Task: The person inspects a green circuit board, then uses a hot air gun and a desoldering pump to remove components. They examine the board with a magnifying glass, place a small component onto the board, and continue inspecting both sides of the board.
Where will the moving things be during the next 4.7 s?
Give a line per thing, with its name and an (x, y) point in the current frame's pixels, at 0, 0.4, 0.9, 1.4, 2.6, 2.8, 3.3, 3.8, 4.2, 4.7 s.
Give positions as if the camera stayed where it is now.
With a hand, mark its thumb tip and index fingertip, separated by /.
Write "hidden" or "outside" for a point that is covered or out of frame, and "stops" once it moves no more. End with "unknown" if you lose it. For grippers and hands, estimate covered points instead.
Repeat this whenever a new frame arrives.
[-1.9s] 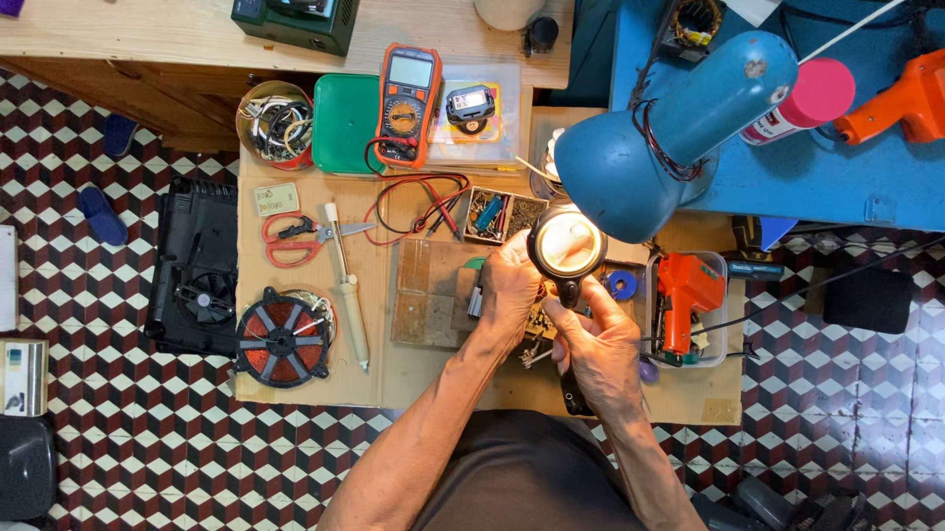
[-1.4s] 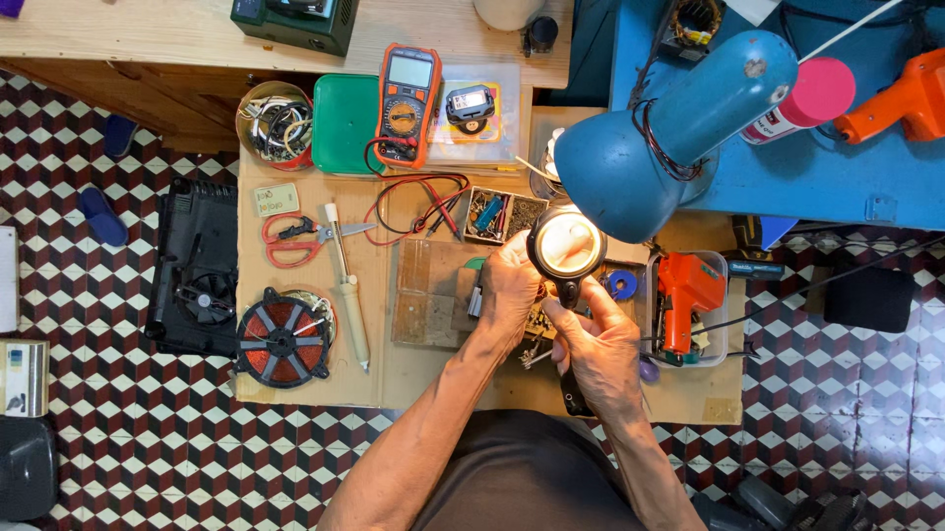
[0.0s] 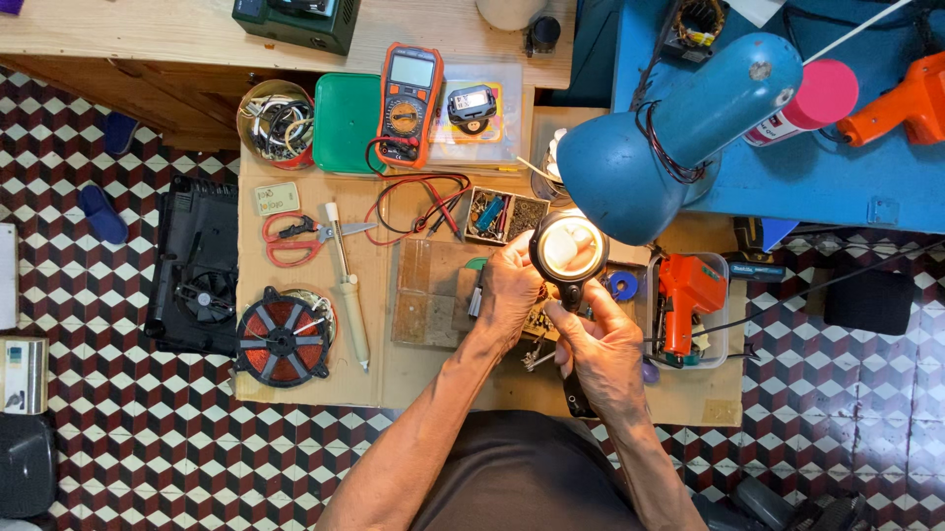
black magnifying glass with clip stand: (570, 285) (571, 286) (571, 288) (571, 289) (572, 291) (573, 286) (779, 298) outside (841, 173) (837, 184)
left hand: (562, 252)/(563, 241) (560, 257)/(562, 246) (559, 256)/(560, 245) (563, 258)/(561, 245) (562, 260)/(562, 244) (560, 252)/(562, 240) (512, 274)/(512, 264) (445, 320)/(443, 313) (461, 319)/(459, 310) (476, 303)/(474, 299)
right hand: (552, 309)/(556, 280) (551, 310)/(556, 281) (551, 312)/(559, 280) (552, 312)/(558, 282) (553, 314)/(562, 280) (553, 307)/(559, 278) (760, 310)/(749, 318) (941, 136)/(931, 141) (898, 182)/(907, 168) (586, 305)/(591, 309)

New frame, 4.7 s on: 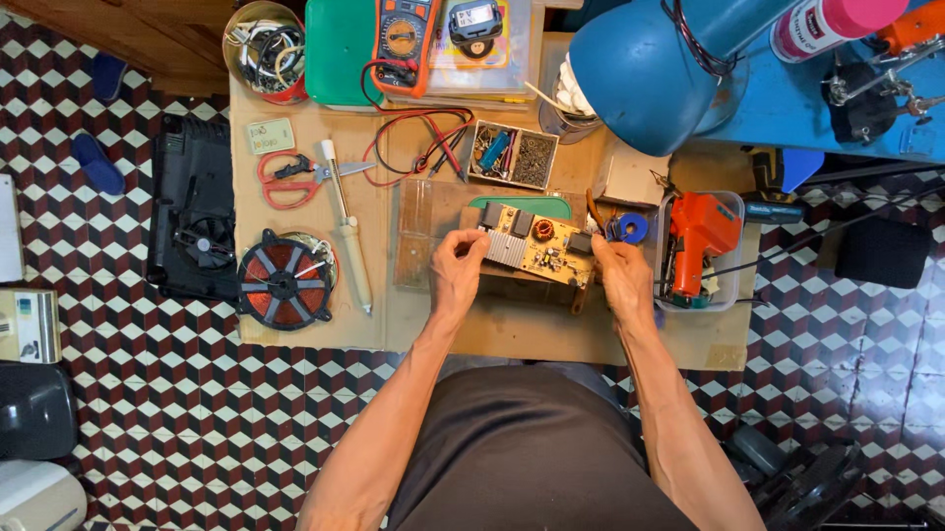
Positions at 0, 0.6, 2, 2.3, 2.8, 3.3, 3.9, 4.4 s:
circuit board with heatsink: (536, 246) (563, 243) (599, 198) stops
left hand: (483, 241)/(481, 238) (497, 233)/(496, 229) (562, 210)/(570, 190) (567, 207)/(577, 196) (564, 197)/(572, 191) (567, 203)/(574, 194) (569, 210)/(565, 192) (569, 209)/(566, 192)
right hand: (599, 242)/(603, 249) (630, 242)/(620, 239) (644, 251)/(643, 229) (640, 251)/(644, 227) (641, 246)/(643, 221) stops

